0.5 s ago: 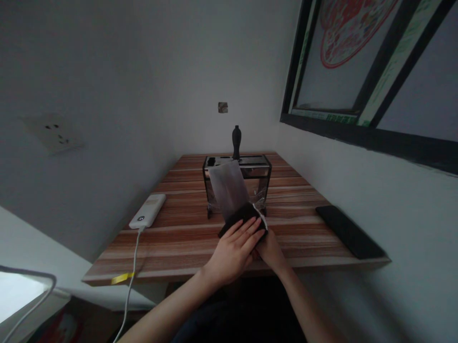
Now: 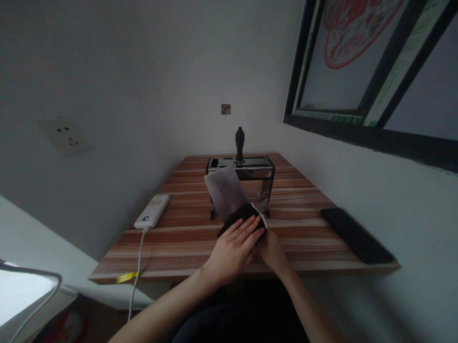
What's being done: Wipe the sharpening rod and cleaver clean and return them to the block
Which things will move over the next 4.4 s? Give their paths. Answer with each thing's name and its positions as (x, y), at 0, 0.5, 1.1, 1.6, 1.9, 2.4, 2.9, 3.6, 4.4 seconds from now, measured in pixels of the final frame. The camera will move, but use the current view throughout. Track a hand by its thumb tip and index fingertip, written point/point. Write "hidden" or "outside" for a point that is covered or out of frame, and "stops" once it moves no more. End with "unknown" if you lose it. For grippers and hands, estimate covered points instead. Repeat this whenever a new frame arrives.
steel cleaver: (231, 199) (236, 214) (240, 218) (231, 202) (230, 202) (225, 193) (236, 213) (222, 182) (233, 203)
black cloth with white edge: (243, 218) (215, 176) (222, 186) (244, 222) (244, 223) (236, 208) (215, 175) (230, 195) (248, 224)
left hand: (248, 249)/(264, 232) (221, 197)/(235, 179) (227, 210)/(242, 192) (248, 252)/(264, 229) (247, 253)/(264, 231) (237, 233)/(254, 213) (221, 195)/(233, 174) (235, 218)/(250, 199) (251, 252)/(269, 236)

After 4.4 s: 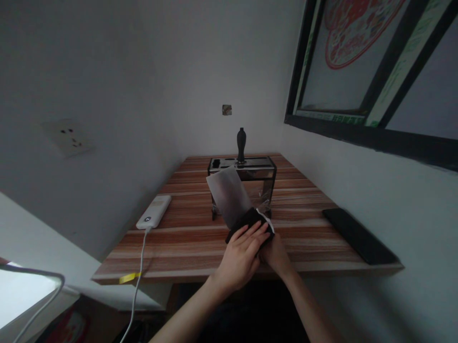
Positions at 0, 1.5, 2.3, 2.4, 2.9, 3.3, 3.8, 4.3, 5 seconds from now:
steel cleaver: (235, 204) (237, 213) (235, 203) (235, 203) (230, 197) (240, 214) (240, 214) (233, 199) (230, 190)
black cloth with white edge: (250, 225) (216, 174) (250, 225) (249, 224) (243, 215) (224, 181) (222, 177) (247, 218) (241, 208)
left hand: (254, 253)/(271, 236) (222, 195)/(233, 176) (253, 253)/(271, 236) (254, 253)/(271, 236) (245, 241)/(263, 224) (228, 203)/(243, 186) (234, 199)/(242, 180) (256, 244)/(266, 226) (251, 231)/(261, 215)

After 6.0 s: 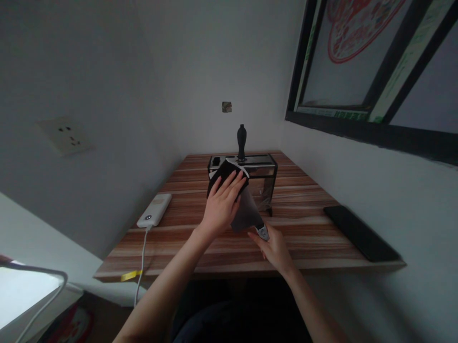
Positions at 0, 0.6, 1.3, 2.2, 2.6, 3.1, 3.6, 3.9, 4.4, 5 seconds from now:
steel cleaver: (244, 210) (234, 196) (224, 180) (245, 211) (232, 191) (234, 196) (224, 179) (240, 210) (237, 210) (233, 204)
black cloth with white edge: (228, 175) (248, 217) (235, 193) (230, 180) (245, 210) (248, 216) (235, 191) (223, 172) (217, 169) (191, 193)
left hand: (238, 196)/(246, 179) (258, 242)/(269, 225) (242, 214)/(253, 199) (238, 200)/(248, 185) (254, 233)/(265, 219) (255, 242)/(269, 227) (240, 211)/(253, 198) (231, 191)/(242, 177) (225, 187)/(236, 172) (186, 196)/(189, 182)
right hand: (249, 233)/(255, 236) (256, 236)/(250, 230) (250, 233)/(251, 232) (250, 232)/(256, 237) (253, 233)/(252, 230) (254, 236)/(250, 228) (250, 233)/(251, 231) stops

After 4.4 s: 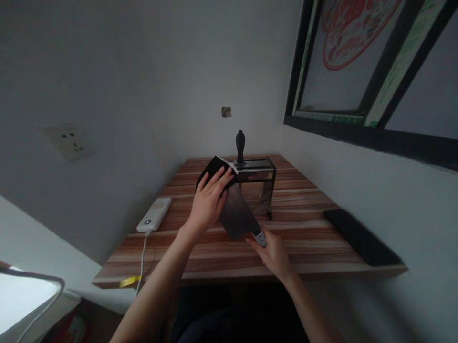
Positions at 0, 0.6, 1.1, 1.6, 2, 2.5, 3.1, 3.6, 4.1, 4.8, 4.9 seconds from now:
steel cleaver: (236, 213) (232, 208) (239, 208) (213, 237) (221, 233) (221, 238) (222, 220) (229, 205) (235, 204) (232, 200) (233, 199)
black cloth with white edge: (216, 173) (191, 197) (214, 242) (222, 267) (227, 261) (221, 262) (216, 253) (204, 242) (227, 236) (255, 228) (254, 226)
left hand: (224, 191)/(235, 176) (186, 200)/(189, 186) (204, 239)/(204, 227) (214, 246)/(218, 233) (217, 242)/(224, 230) (211, 242)/(219, 227) (207, 241)/(210, 233) (192, 243)/(197, 228) unknown
right hand: (248, 238)/(250, 236) (248, 238)/(251, 238) (261, 243)/(261, 248) (246, 265)/(244, 257) (247, 268)/(252, 266) (254, 284)/(257, 279) (240, 262)/(241, 257) (239, 243)/(242, 237) (241, 239)/(247, 235) (254, 245)/(249, 238) (255, 247)/(251, 240)

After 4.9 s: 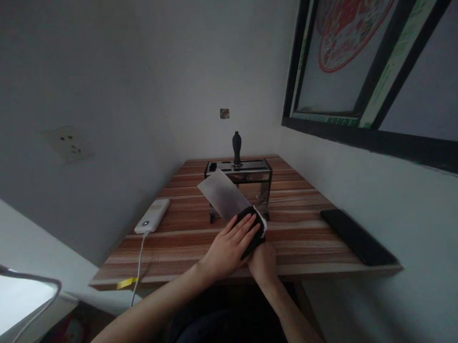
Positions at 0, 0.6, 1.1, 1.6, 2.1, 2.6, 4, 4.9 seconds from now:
steel cleaver: (230, 200) (229, 199) (221, 198) (232, 210) (235, 215) (222, 200) (228, 211) (223, 200)
black cloth with white edge: (250, 227) (247, 226) (237, 219) (209, 181) (214, 190) (243, 223) (207, 179) (244, 221)
left hand: (250, 251)/(262, 226) (249, 251)/(262, 228) (243, 244)/(257, 221) (221, 201)/(226, 177) (227, 207)/(229, 185) (256, 248)/(263, 225) (218, 194)/(218, 172) (258, 243)/(263, 219)
right hand: (252, 247)/(248, 241) (254, 252)/(249, 250) (244, 248)/(243, 242) (241, 245)/(245, 245) (241, 245)/(244, 245) (251, 250)/(246, 252) (239, 244)/(244, 246) (250, 249)/(245, 250)

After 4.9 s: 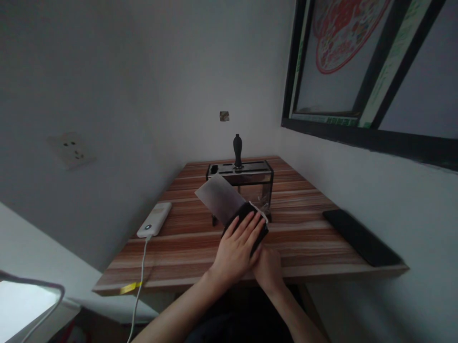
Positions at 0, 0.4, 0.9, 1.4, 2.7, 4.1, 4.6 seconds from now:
steel cleaver: (225, 202) (228, 206) (223, 200) (232, 214) (228, 206) (231, 211) (217, 195)
black cloth with white edge: (247, 223) (251, 230) (246, 219) (210, 186) (250, 232) (204, 182) (235, 210)
left hand: (261, 245)/(266, 221) (266, 256)/(271, 229) (261, 241)/(265, 218) (222, 201)/(222, 179) (263, 258)/(271, 235) (216, 194)/(214, 172) (249, 230)/(252, 208)
right hand: (254, 251)/(249, 252) (251, 254)/(247, 251) (252, 249)/(248, 251) (243, 248)/(247, 250) (251, 253)/(247, 249) (244, 248)/(248, 251) (246, 250)/(246, 243)

